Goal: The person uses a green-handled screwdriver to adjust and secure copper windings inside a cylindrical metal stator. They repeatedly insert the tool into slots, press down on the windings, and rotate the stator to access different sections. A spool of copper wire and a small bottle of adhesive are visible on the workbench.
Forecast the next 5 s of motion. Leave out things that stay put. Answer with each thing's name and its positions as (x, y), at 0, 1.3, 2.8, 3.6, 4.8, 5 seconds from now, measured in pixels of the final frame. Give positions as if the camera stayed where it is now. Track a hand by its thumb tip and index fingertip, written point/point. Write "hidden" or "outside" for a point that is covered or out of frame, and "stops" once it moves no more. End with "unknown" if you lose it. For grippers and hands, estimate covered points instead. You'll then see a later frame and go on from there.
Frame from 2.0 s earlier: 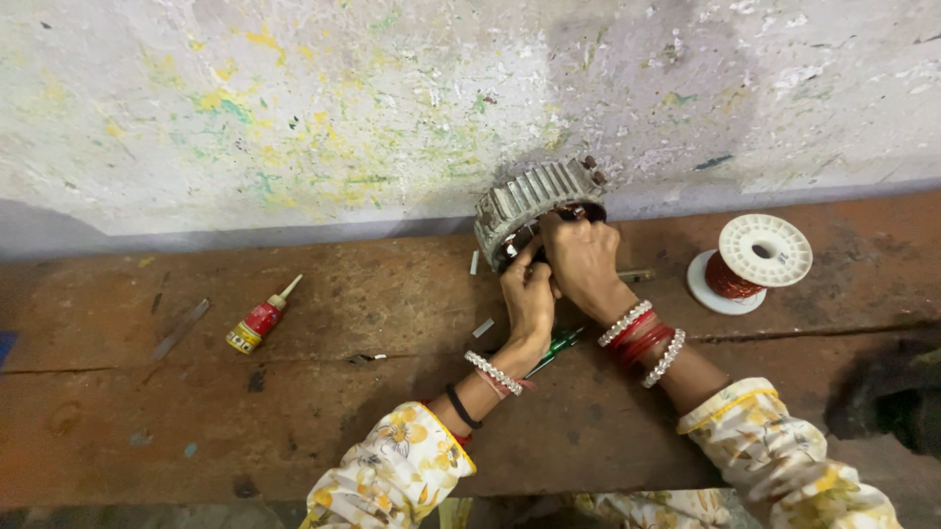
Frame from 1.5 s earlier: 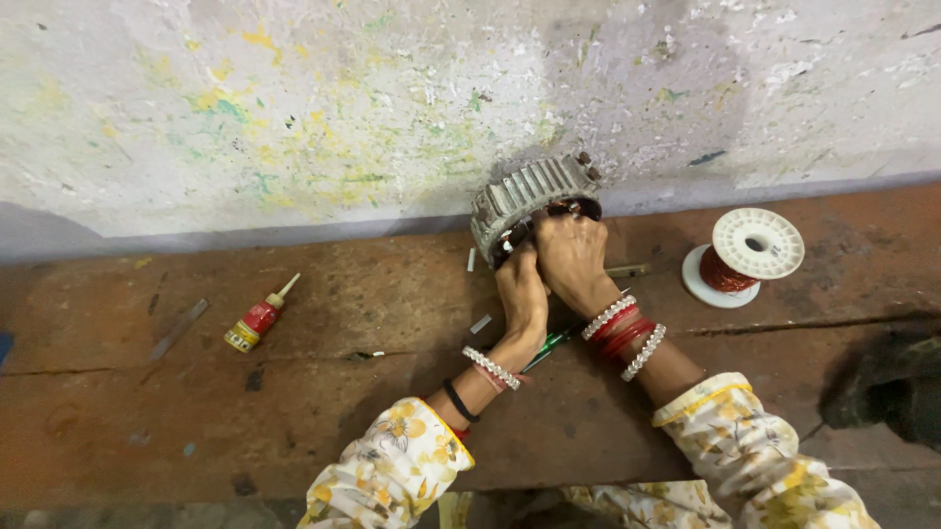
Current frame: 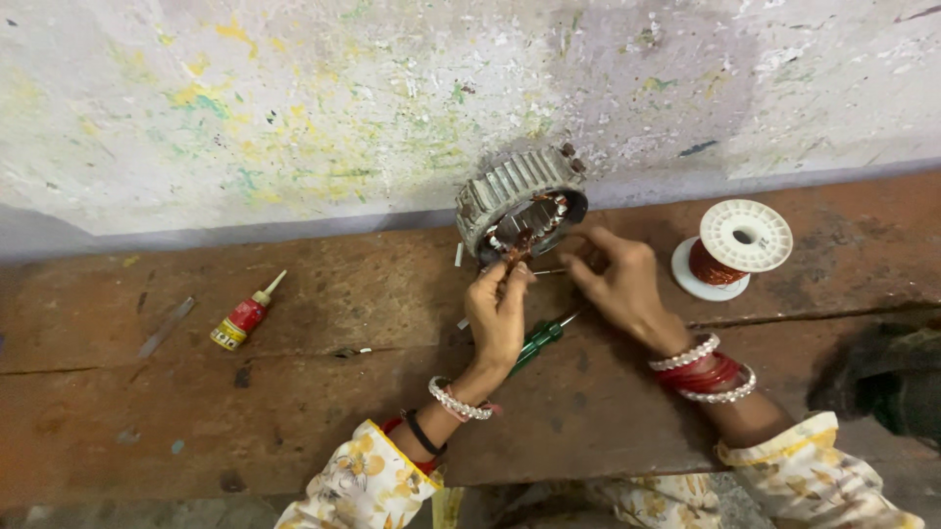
thin metal pick tool: (559, 272) hidden hidden (562, 274) (602, 261) (607, 261)
small copper wire bundle: (515, 257) (548, 274) (539, 272) (490, 277) hidden hidden
left hand: (523, 266)/(531, 277) (552, 283)/(554, 281) (531, 276)/(526, 272) (496, 265)/(500, 277) (506, 280)/(497, 260) (494, 283)/(497, 255)
right hand: (569, 254)/(567, 224) (539, 246)/(544, 259) (560, 262)/(550, 271) (570, 268)/(563, 255) (611, 266)/(599, 228) (622, 263)/(612, 244)

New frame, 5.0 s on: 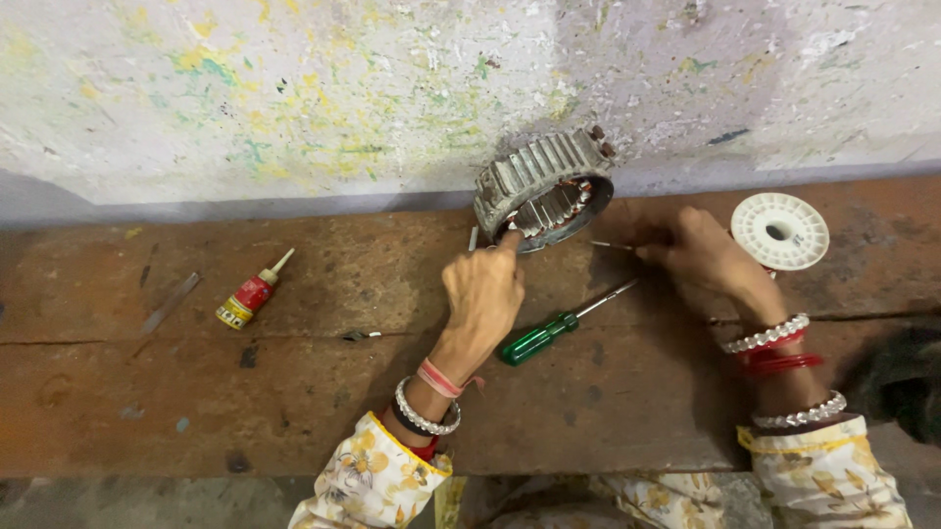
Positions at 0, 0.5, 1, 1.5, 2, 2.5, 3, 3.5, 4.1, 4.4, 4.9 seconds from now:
thin metal pick tool: (629, 248) (622, 245) (581, 239) (574, 255) (571, 253) (569, 251) (566, 251) (569, 246) (555, 246) (544, 220) (541, 222)
left hand: (511, 267)/(515, 238) (508, 273)/(521, 244) (517, 271)/(531, 232) (523, 273)/(529, 225) (523, 271)/(529, 225) (526, 277)/(529, 226) (525, 278)/(527, 226) (529, 279)/(532, 227) (530, 279)/(529, 225) (529, 278)/(527, 227) (539, 265)/(532, 244)
right hand: (645, 251)/(634, 231) (642, 260)/(631, 242) (585, 254)/(582, 249) (573, 261)/(576, 252) (571, 262)/(574, 251) (571, 258)/(572, 257) (570, 258)/(571, 255) (575, 254)/(577, 248) (566, 253)/(579, 236) (546, 229)/(567, 222) (551, 221)/(563, 212)

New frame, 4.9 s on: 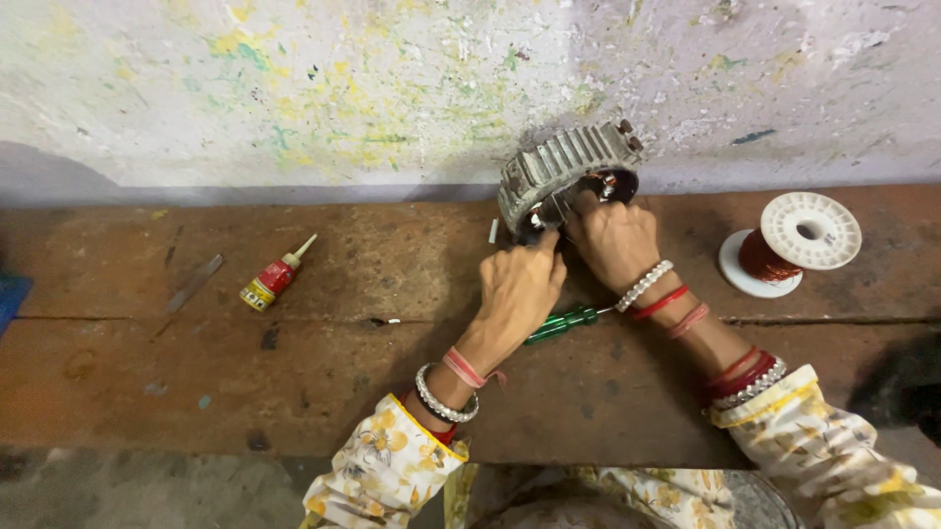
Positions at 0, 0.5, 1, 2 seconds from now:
thin metal pick tool: (563, 215) (604, 246) (600, 245) (616, 253)
small copper wire bundle: hidden hidden (560, 294) (531, 290)
left hand: (558, 258)/(552, 237) (558, 255)/(551, 243) (578, 270)/(584, 260) (553, 271)/(562, 259)
right hand: (571, 216)/(583, 207) (620, 232)/(627, 223) (602, 250)/(607, 225) (667, 206)/(649, 186)

